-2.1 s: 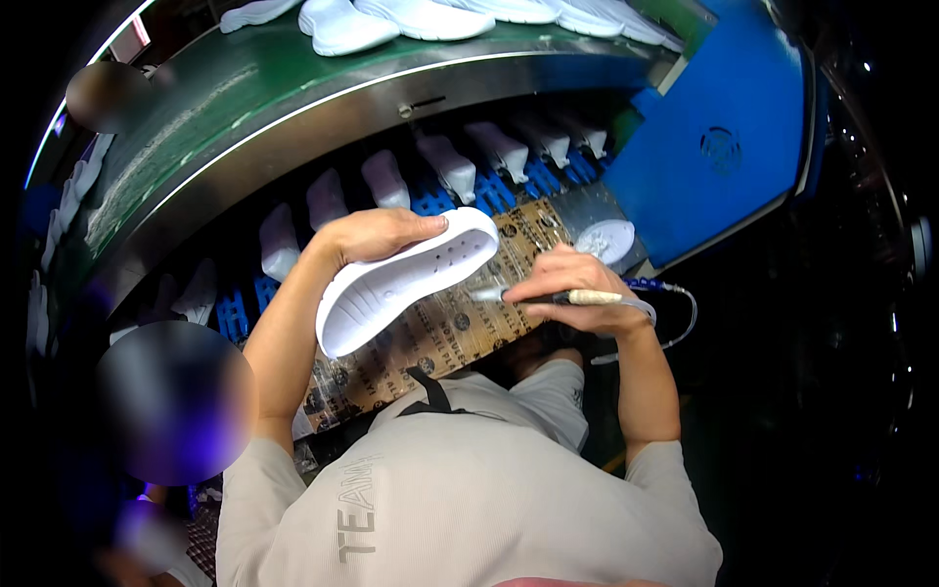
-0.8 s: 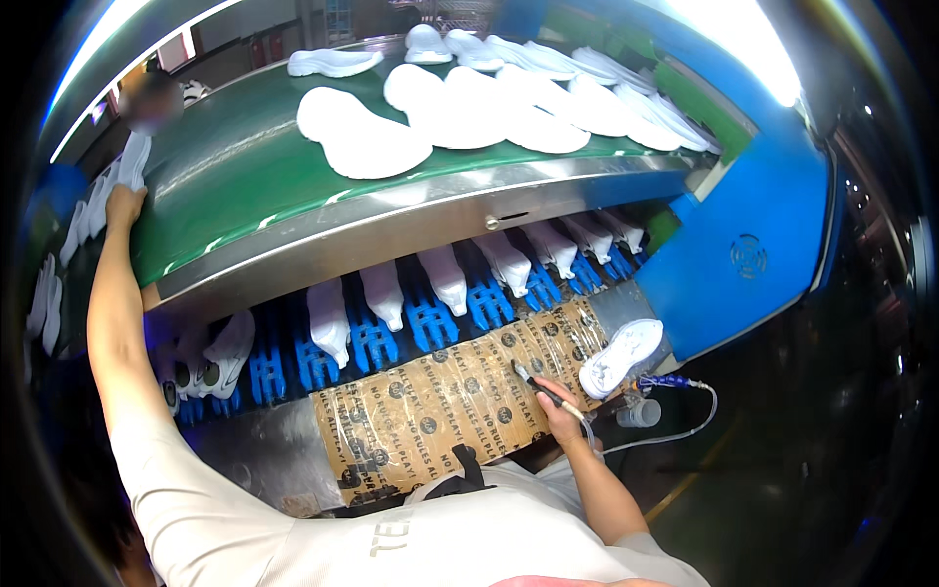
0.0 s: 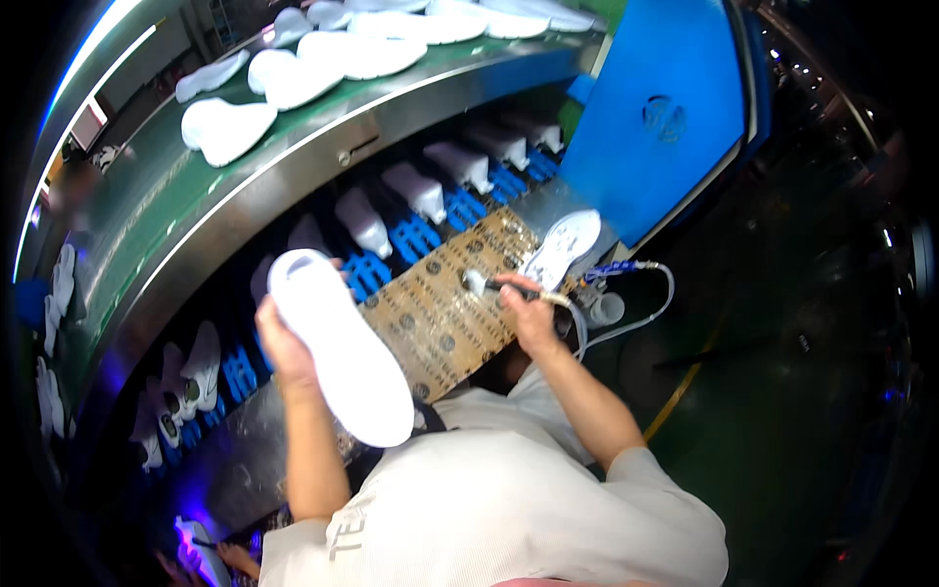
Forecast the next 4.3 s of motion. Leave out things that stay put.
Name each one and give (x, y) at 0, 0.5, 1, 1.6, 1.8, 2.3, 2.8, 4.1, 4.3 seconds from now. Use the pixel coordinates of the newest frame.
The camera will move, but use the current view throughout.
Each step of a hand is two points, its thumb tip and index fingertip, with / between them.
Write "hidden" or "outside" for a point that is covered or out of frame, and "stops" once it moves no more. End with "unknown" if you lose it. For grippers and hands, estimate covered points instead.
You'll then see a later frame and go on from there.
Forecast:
glue brush with hose: (516, 291) (452, 299) (436, 340) (450, 342) (463, 356) (460, 345) (483, 325) (484, 334) (477, 334)
white shoe sole: (340, 346) (417, 352) (382, 322) (343, 267) (371, 263) (396, 307) (366, 323) (252, 104) (252, 104)
left hand: (266, 299)/(306, 263) (360, 305)/(409, 295) (330, 281)/(385, 264) (284, 221)/(355, 195) (319, 195)/(398, 200) (440, 233)/(435, 257) (403, 247)/(404, 273) (81, 272)/(63, 275) (84, 269)/(68, 269)
right hand: (501, 293)/(495, 282) (430, 311)/(420, 293) (417, 361)/(399, 343) (435, 381)/(411, 365) (442, 387)/(418, 376) (452, 370)/(432, 359) (467, 349)/(444, 339) (474, 347)/(460, 332) (469, 346)/(452, 331)

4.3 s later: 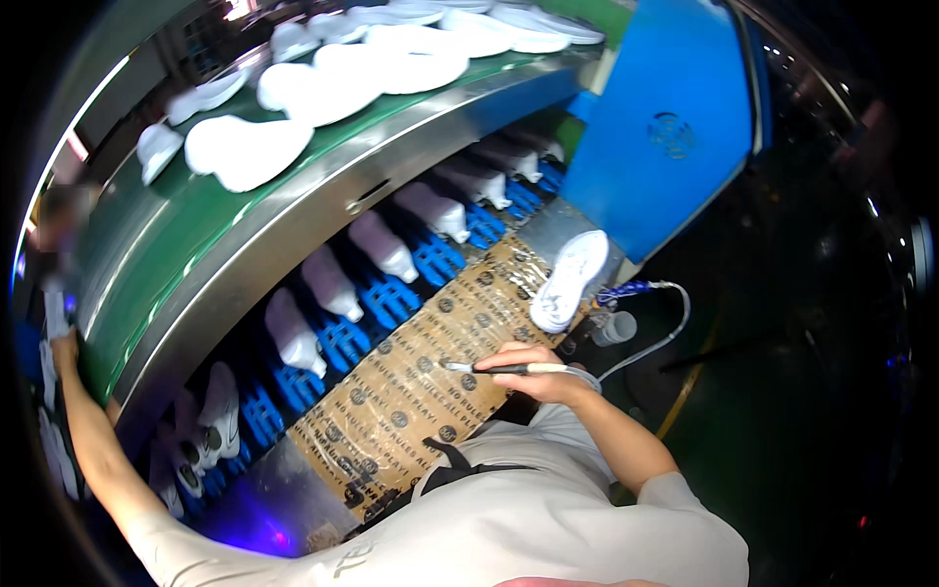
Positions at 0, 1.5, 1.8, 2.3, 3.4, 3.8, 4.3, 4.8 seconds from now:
glue brush with hose: (506, 368) (455, 375) (468, 395) (505, 416) (529, 366) (528, 371) (550, 329) (530, 353)
white shoe sole: (57, 311) (415, 383) (387, 355) (353, 311) (402, 350) (383, 367) (383, 318) (137, 169)
left hand: (81, 314)/(64, 314) (361, 352)/(407, 330) (334, 332)/(391, 302) (293, 273)/(369, 242) (447, 278)/(441, 303) (418, 293)/(424, 326) (334, 265)/(378, 264) (47, 241)/(45, 260)
right hand: (499, 381)/(481, 368) (445, 383)/(427, 368) (450, 416)/(429, 403) (494, 453)/(467, 446) (508, 400)/(485, 388) (514, 389)/(489, 385) (540, 346)/(525, 323) (521, 369)/(508, 348)

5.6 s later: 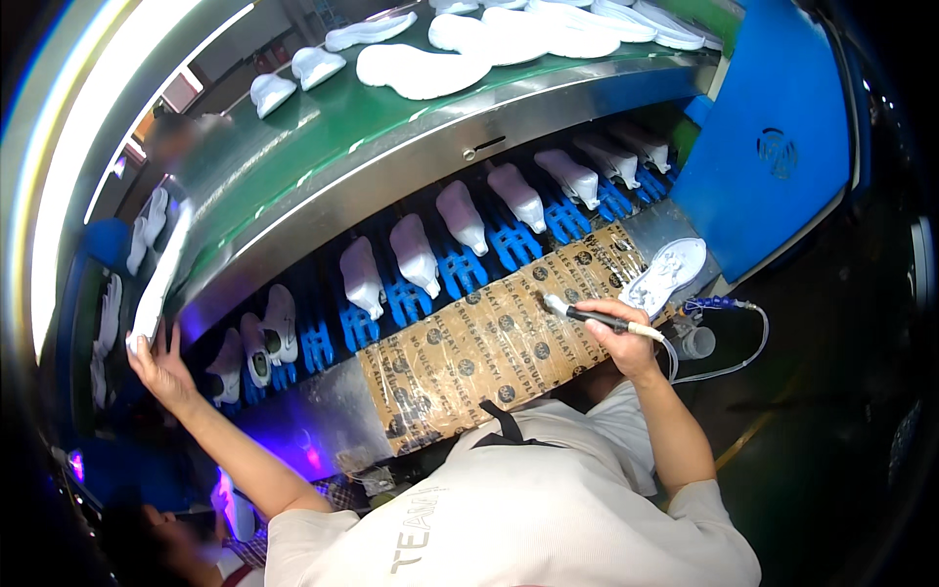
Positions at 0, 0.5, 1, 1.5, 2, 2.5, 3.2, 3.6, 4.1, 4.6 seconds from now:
glue brush with hose: (602, 318) (607, 324) (541, 331) (530, 389) (544, 395) (549, 379) (588, 339) (623, 334) (637, 357) (613, 291)
white shoe sole: (271, 94) (271, 94) (271, 94) (271, 94) (271, 94) (271, 94) (271, 94) (275, 88) (280, 81) (330, 112)
white shoe sole: (161, 276) (495, 378) (497, 344) (464, 304) (480, 292) (478, 323) (450, 321) (362, 78) (406, 90) (406, 90)
left hand: (135, 339)/(139, 321) (442, 327)/(500, 319) (436, 297)/(484, 282) (399, 259)/(460, 242) (458, 205)/(513, 224) (527, 249)/(519, 276) (493, 259)/(483, 281) (278, 45)/(295, 71) (283, 102)/(270, 95) (330, 212)/(327, 185)
right hand: (587, 326)/(580, 306) (593, 327)/(586, 311) (521, 349)/(504, 329) (514, 411)/(494, 398) (525, 424)/(501, 410) (537, 398)/(519, 388) (573, 350)/(556, 336) (605, 346)/(594, 324) (625, 365)/(623, 340) (595, 311)/(588, 266)

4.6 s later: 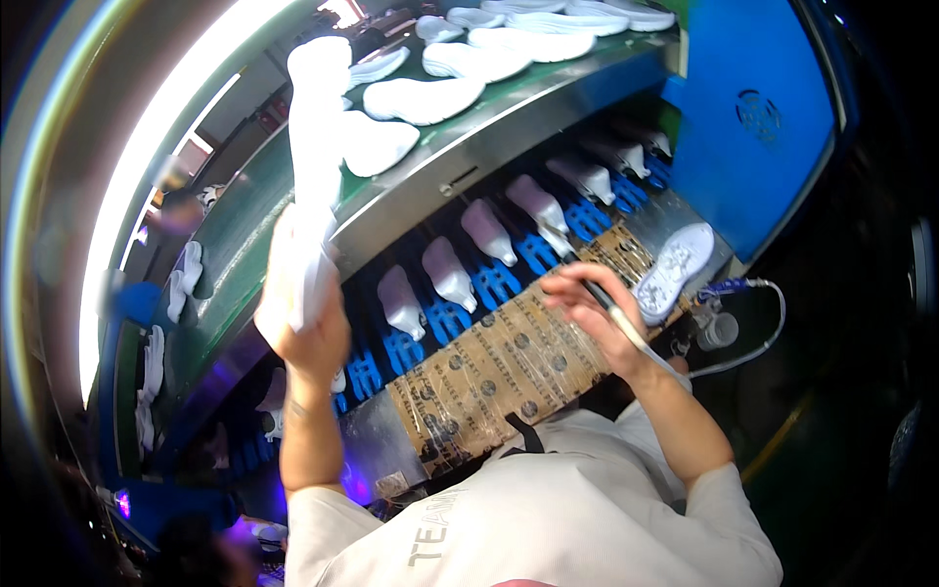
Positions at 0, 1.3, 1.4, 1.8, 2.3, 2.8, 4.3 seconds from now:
glue brush with hose: (594, 291) (611, 371) (609, 370) (612, 360) (604, 316) (631, 287) (600, 342)
white shoe sole: (314, 176) (542, 390) (542, 389) (541, 376) (543, 355) (548, 353) (265, 152)
left hand: (324, 260)/(318, 238) (567, 360)/(492, 256) (564, 349)/(491, 254) (453, 312)/(455, 272) (541, 430)/(531, 384) (544, 434)/(519, 377) (221, 223)/(199, 222)
right hand: (578, 312)/(567, 271) (579, 373)/(537, 323) (578, 366)/(535, 319) (579, 338)/(547, 306) (565, 359)/(585, 271) (584, 334)/(596, 265) (587, 339)/(585, 329)

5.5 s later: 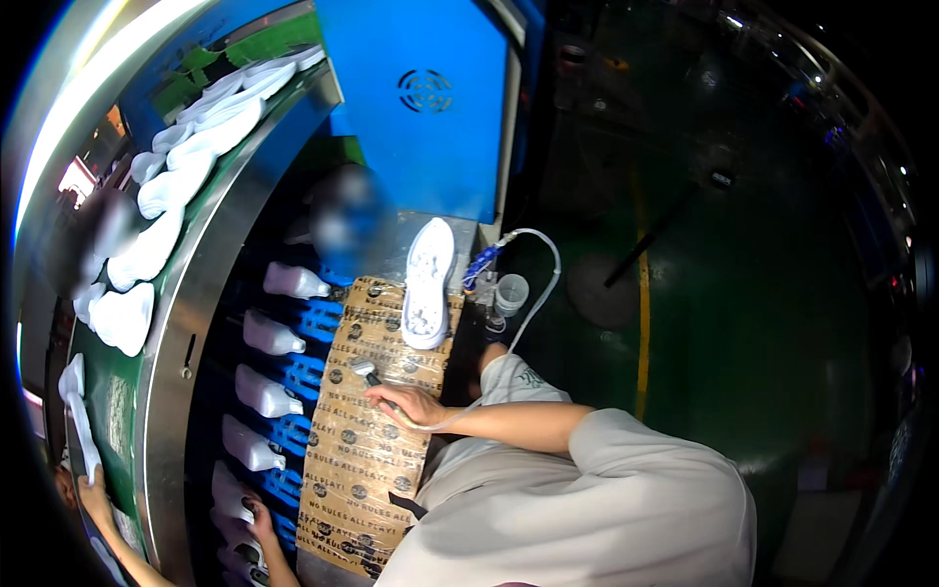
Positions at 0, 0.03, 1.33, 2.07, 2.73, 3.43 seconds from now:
glue brush with hose: (386, 399) (387, 396) (359, 431) (364, 444) (399, 478) (401, 448)
white shoe sole: (85, 445) (86, 438) (374, 459) (322, 469) (290, 440) (331, 457)
left hand: (207, 450)/(178, 432) (222, 443)/(193, 422) (319, 459)/(333, 424) (265, 475)/(280, 427) (213, 423)/(258, 381) (314, 388)/(327, 397)
right hand: (384, 406)/(368, 393) (383, 404)/(368, 389) (354, 440)/(335, 429) (368, 476)/(339, 468) (408, 490)/(378, 495) (401, 465)/(376, 467)

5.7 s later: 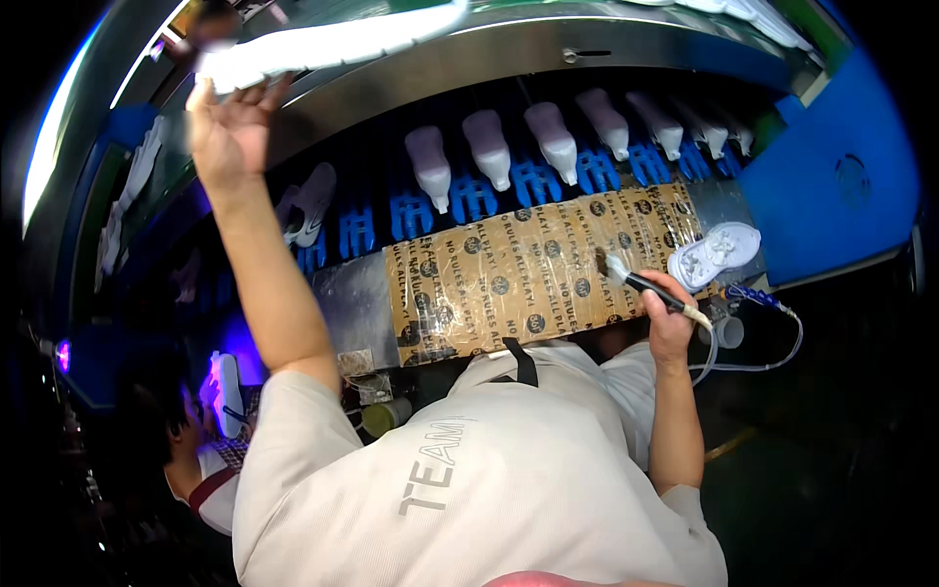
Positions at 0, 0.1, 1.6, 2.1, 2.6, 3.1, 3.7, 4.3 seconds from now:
glue brush with hose: (653, 289) (663, 284) (582, 323) (587, 314) (614, 301) (633, 295) (643, 269) (640, 276)
white shoe sole: (335, 44) (406, 141) (518, 201) (557, 232) (516, 251) (500, 251) (475, 264) outside
left hand: (210, 76)/(236, 54) (272, 102)/(317, 68) (464, 132)/(546, 133) (607, 165)/(601, 197) (586, 195)/(570, 217) (560, 188)/(553, 220) (455, 270)/(500, 261) (237, 36)/(289, 14)
right hand: (644, 294)/(643, 275) (659, 288)/(657, 269) (560, 339)/(547, 318) (576, 326)/(562, 304) (597, 311)/(586, 284) (614, 309)/(605, 280) (635, 273)/(632, 258) (635, 280)/(634, 266)

